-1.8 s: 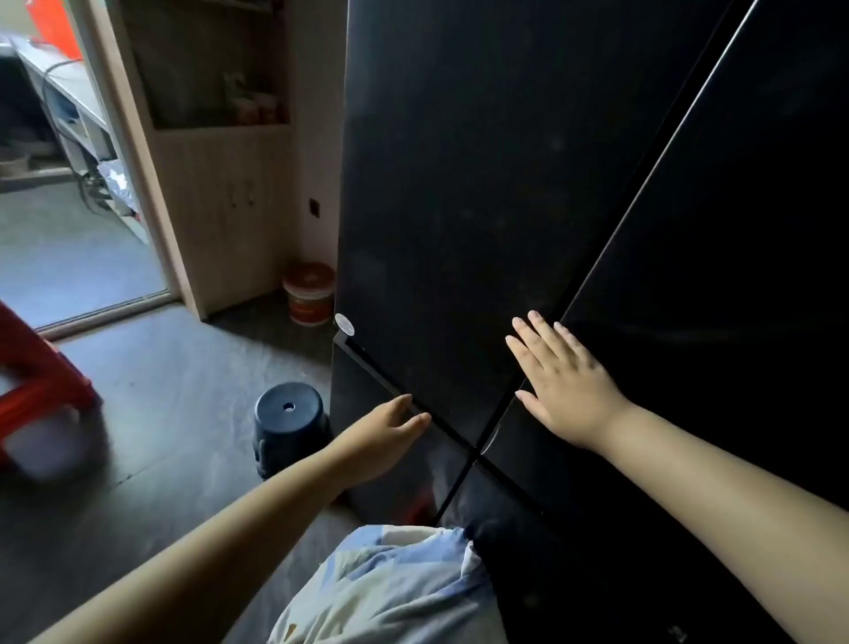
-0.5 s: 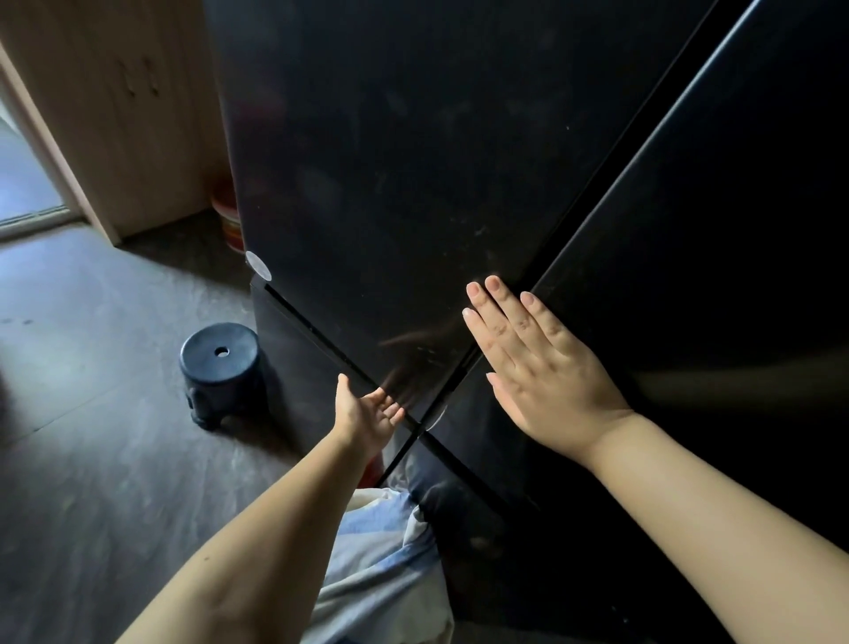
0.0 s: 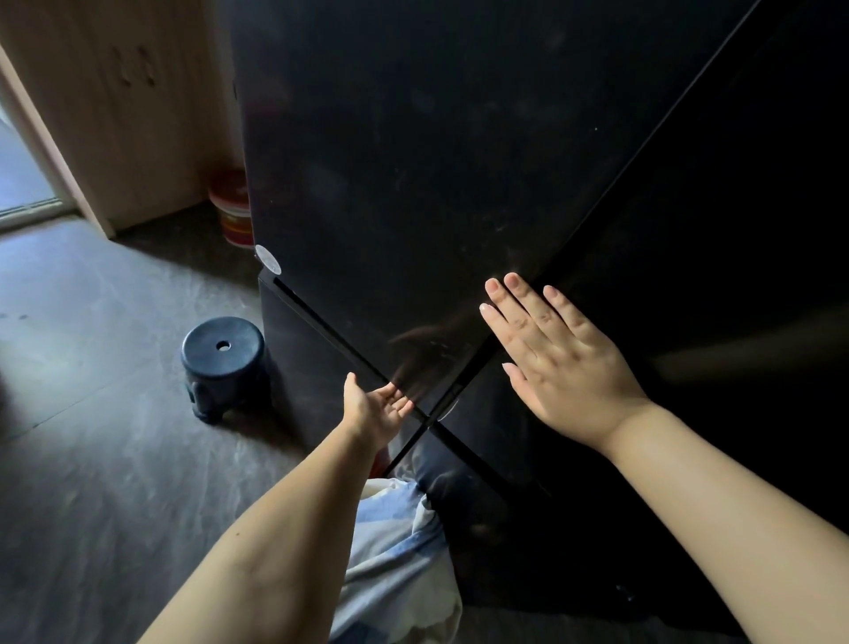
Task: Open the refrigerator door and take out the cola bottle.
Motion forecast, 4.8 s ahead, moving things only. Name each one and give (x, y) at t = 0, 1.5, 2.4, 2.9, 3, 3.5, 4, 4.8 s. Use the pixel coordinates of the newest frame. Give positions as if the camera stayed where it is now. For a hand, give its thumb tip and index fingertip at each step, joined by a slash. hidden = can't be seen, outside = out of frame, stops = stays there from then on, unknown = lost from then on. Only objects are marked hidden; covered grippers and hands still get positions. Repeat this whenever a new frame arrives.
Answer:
black refrigerator door: (444, 166) outside outside outside outside outside outside outside
left hand: (361, 370)/(414, 381) (466, 311)/(554, 282) (179, 313)/(268, 286) outside outside outside (7, 284)/outside (8, 288)/outside
right hand: (503, 353)/(488, 291) (430, 401)/(486, 318) (381, 399)/(393, 295) (81, 419)/(34, 303) (105, 409)/(104, 310) (71, 364)/(20, 285) (59, 296)/(34, 216) (147, 91)/(151, 61)

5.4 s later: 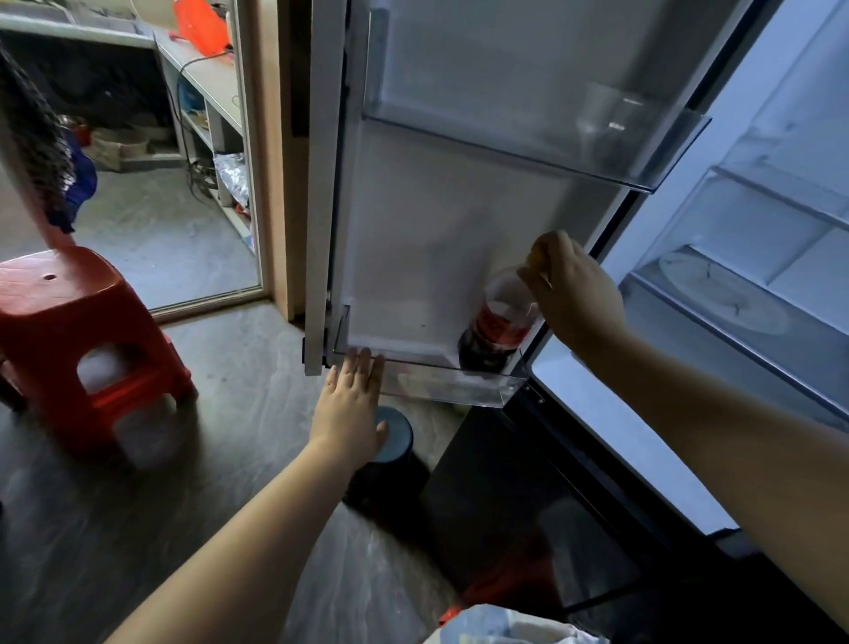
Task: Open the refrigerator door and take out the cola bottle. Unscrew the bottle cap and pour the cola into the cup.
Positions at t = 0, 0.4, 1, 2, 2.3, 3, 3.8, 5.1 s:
cola bottle with red label: (501, 319) (515, 325) (479, 393) (135, 453) outside outside outside outside
yellow bottle cap: (537, 256) (567, 243) (529, 296) (112, 315) outside outside hidden hidden
left hand: (395, 408)/(376, 345) (416, 406)/(385, 345) outside/(609, 562) unknown
right hand: (522, 265)/(540, 254) (601, 284)/(626, 261) outside unknown

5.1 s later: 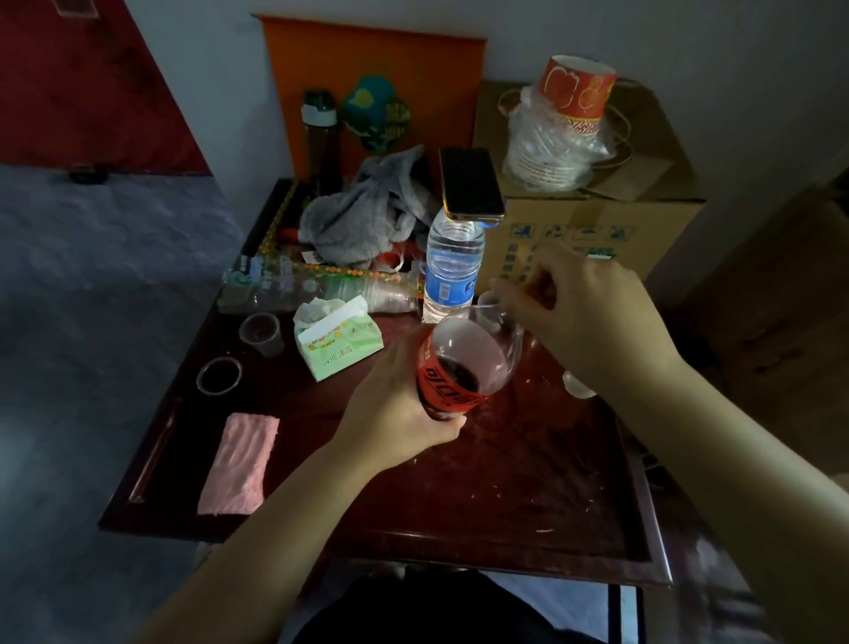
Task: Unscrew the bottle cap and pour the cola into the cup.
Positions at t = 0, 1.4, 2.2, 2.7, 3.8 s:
yellow bottle cap: (529, 288) (510, 295) (515, 310) (518, 315) (532, 323)
left hand: (462, 414)/(443, 333) (451, 417)/(440, 326) (447, 419)/(435, 333) (449, 423)/(438, 334) (453, 429)/(445, 340)
right hand: (493, 282)/(545, 294) (494, 301)/(505, 282) (513, 329)/(496, 295) (512, 315)/(512, 305) (525, 329)/(527, 309)

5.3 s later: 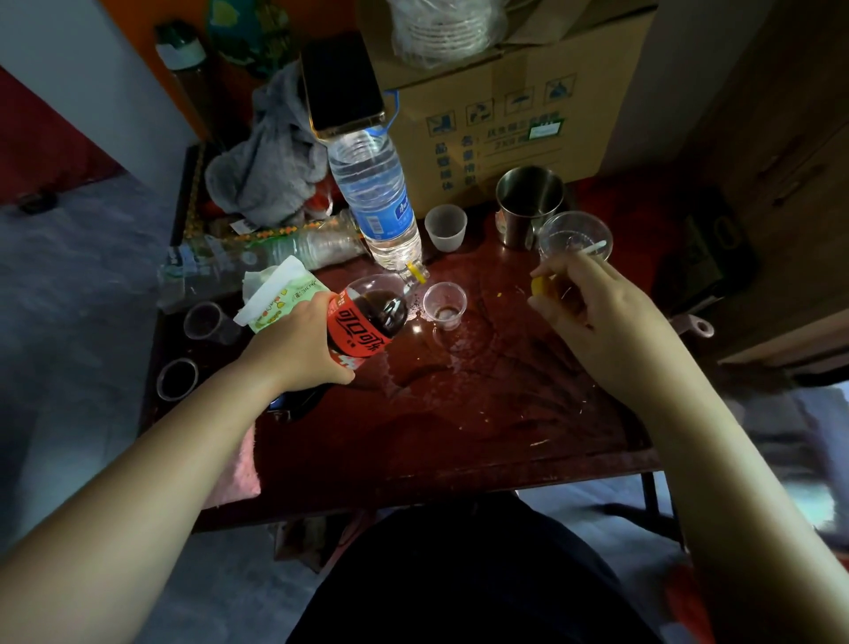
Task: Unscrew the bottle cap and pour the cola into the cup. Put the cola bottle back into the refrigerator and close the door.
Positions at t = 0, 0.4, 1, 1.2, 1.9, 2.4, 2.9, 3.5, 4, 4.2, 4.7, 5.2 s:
cola bottle with red label: (349, 328) (347, 327) (349, 330) (351, 329) (350, 333) (349, 344) (376, 339) (407, 336) (394, 356) (355, 379) (353, 530) outside
yellow bottle cap: (543, 285) (546, 290) (545, 292) (547, 292) (547, 295) (534, 299) (497, 262) (448, 259) (431, 300) (384, 336) outside hidden
left hand: (359, 378)/(344, 306) (354, 380)/(340, 310) (351, 380)/(338, 311) (352, 381)/(340, 313) (353, 384)/(341, 315) (354, 392)/(336, 319) (383, 393)/(359, 314) (420, 394)/(384, 306) (394, 418)/(378, 322) (348, 441)/(342, 340) (313, 576)/(359, 470) outside
right hand: (530, 301)/(533, 275) (533, 303)/(538, 277) (534, 305)/(538, 279) (535, 306)/(539, 280) (535, 308)/(539, 284) (522, 311)/(526, 287) (486, 276)/(488, 248) (445, 271)/(443, 237) (431, 313)/(415, 272) (378, 352)/(369, 301) outside/(365, 588) unknown

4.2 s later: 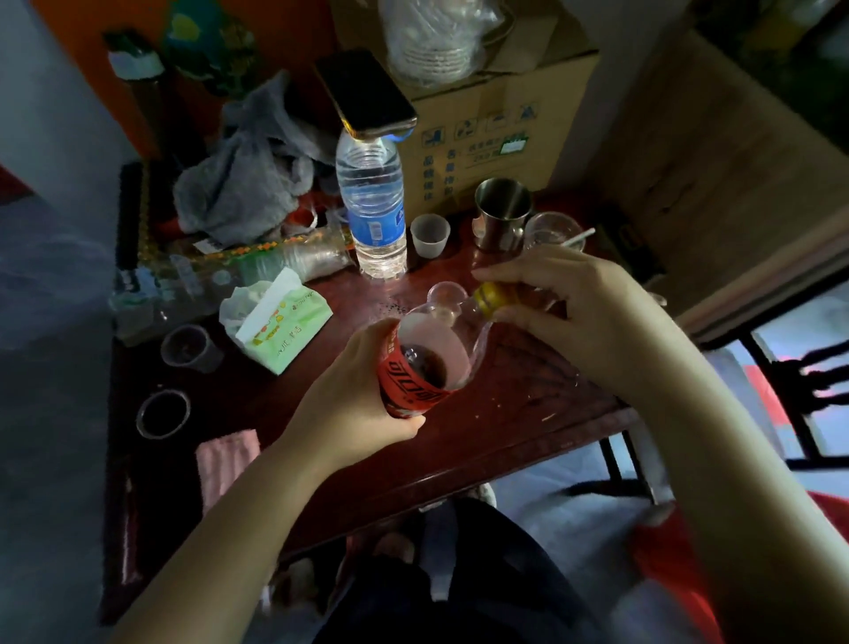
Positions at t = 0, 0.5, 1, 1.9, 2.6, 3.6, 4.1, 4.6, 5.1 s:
cola bottle with red label: (427, 359) (486, 451) outside hidden hidden hidden hidden hidden hidden
yellow bottle cap: (494, 296) (623, 533) hidden hidden hidden hidden hidden hidden hidden
left hand: (426, 420)/(410, 322) (444, 544)/(485, 423) outside unknown
right hand: (492, 310)/(473, 267) (599, 550)/(602, 472) unknown

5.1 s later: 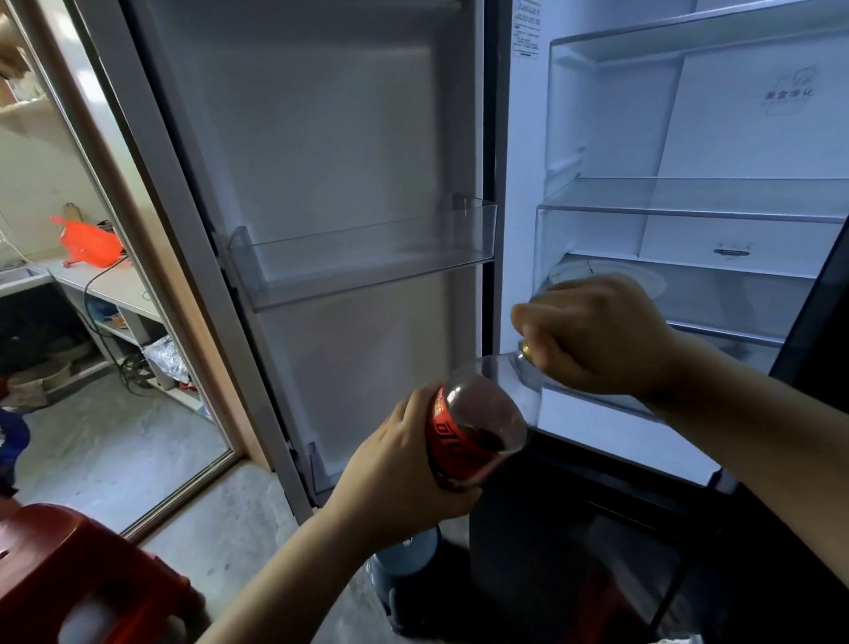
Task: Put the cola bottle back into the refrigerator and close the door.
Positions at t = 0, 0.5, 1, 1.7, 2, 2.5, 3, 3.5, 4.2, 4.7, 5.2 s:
black refrigerator door: (338, 232) (338, 232) (338, 232) (338, 232) (338, 232) (338, 232) (338, 232) (347, 301) (281, 378) (329, 383) (484, 341)
cola bottle with red label: (474, 428) (492, 455) (490, 461) (418, 407) (394, 383) (379, 395) (384, 407) (384, 407) (384, 407) hidden hidden
yellow bottle cap: (531, 351) (555, 367) (550, 373) (461, 329) (457, 340) (436, 344) (443, 335) (443, 335) (443, 335) hidden hidden
left hand: (483, 487)/(454, 376) (494, 508)/(464, 386) (479, 507)/(454, 386) (462, 454)/(404, 372) (405, 497)/(374, 450) (387, 503)/(374, 447) (376, 513)/(373, 449) (374, 532)/(378, 470) (327, 506)/(358, 457) (356, 485)/(379, 420) (468, 511)/(506, 444)
right hand: (523, 309)/(540, 333) (533, 341)/(548, 339) (533, 341)/(553, 347) (427, 354)/(469, 345) (431, 358)/(460, 348) (417, 357)/(437, 353) (432, 365)/(442, 351) (444, 506)/(429, 461) (476, 519)/(484, 471) (424, 535)/(434, 473) (597, 551)/(613, 476)

